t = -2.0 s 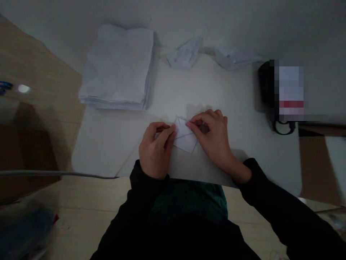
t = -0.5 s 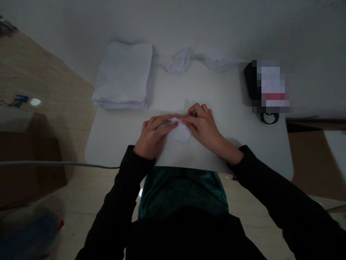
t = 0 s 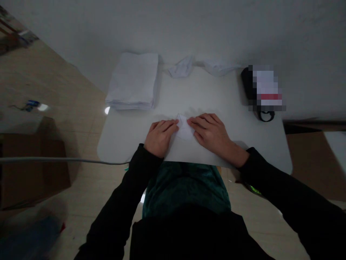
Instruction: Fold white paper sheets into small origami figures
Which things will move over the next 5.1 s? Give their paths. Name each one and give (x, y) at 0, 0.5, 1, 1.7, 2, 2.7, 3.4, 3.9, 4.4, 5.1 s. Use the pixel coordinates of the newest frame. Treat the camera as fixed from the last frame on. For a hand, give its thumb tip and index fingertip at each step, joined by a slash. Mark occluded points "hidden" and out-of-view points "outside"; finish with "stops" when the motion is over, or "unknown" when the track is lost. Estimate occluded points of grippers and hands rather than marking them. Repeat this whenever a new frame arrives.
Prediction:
folded white paper: (184, 129) (183, 140) (201, 143) (199, 102) (201, 97) (201, 92) (202, 89) (200, 92) (199, 94) (202, 97)
left hand: (172, 131)/(178, 130) (187, 163)/(188, 147) (197, 148)/(196, 137) (199, 97)/(197, 96) (191, 99)/(191, 95) (198, 102)/(197, 97) (197, 93)/(191, 96) (200, 98)/(187, 97) (202, 101)/(190, 96) (197, 107)/(194, 93)
right hand: (194, 130)/(185, 124) (188, 160)/(184, 139) (208, 144)/(205, 144) (203, 96)/(203, 103) (209, 95)/(206, 97) (204, 109)/(203, 97) (207, 94)/(210, 96) (205, 97)/(211, 102) (204, 98)/(213, 97) (212, 93)/(219, 100)

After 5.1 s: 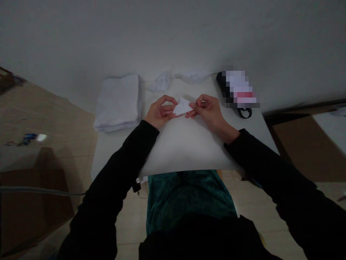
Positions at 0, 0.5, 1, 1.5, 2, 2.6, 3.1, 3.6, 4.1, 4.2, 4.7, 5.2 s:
left hand: (179, 118)/(175, 105) (179, 109)/(174, 106) (178, 106)/(175, 100) (175, 106)/(171, 99) (179, 109)/(171, 101) (180, 108)/(169, 110) (184, 119)/(172, 117) (182, 121)/(178, 100) (182, 115)/(183, 117) (180, 112)/(184, 106) (175, 103)/(176, 94) (180, 109)/(182, 97)
right hand: (188, 103)/(199, 107) (190, 101)/(201, 106) (189, 104)/(193, 108) (186, 108)/(190, 104) (185, 107)/(190, 108) (186, 104)/(190, 103) (185, 112)/(191, 121) (183, 110)/(187, 119) (182, 112)/(188, 119) (183, 110)/(189, 117) (188, 103)/(187, 113) (181, 109)/(180, 116)

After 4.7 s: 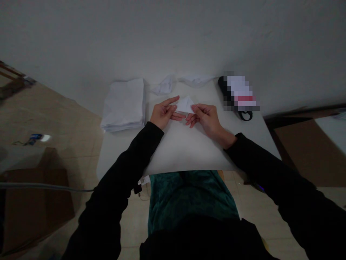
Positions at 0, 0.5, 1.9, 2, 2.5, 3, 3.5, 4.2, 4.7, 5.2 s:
folded white paper: (185, 105) (181, 107) (187, 115) (188, 115) (186, 112) (187, 109) (187, 112) (184, 112) (185, 115) (187, 116)
left hand: (179, 105)/(179, 96) (183, 111)/(185, 99) (187, 113)/(190, 106) (187, 114)/(188, 107) (182, 107)/(185, 107) (187, 116)/(183, 113) (188, 115)/(176, 111) (187, 113)/(184, 114) (184, 115)/(182, 115) (187, 120)/(188, 119)
right hand: (191, 105)/(189, 115) (185, 110)/(183, 118) (188, 109)/(190, 107) (189, 109)/(190, 107) (188, 113)/(188, 110) (188, 110)/(192, 104) (190, 107)/(190, 109) (186, 114)/(187, 113) (194, 114)/(189, 109) (193, 113)/(189, 111)

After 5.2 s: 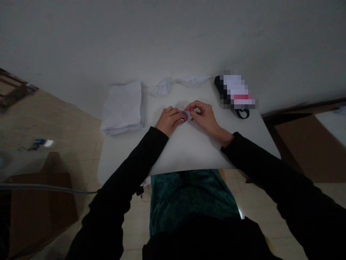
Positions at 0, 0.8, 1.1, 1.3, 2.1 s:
left hand: (185, 120)/(186, 120) (186, 117)/(185, 116) (186, 117)/(182, 112) (184, 116)/(180, 114) (179, 116)/(179, 118)

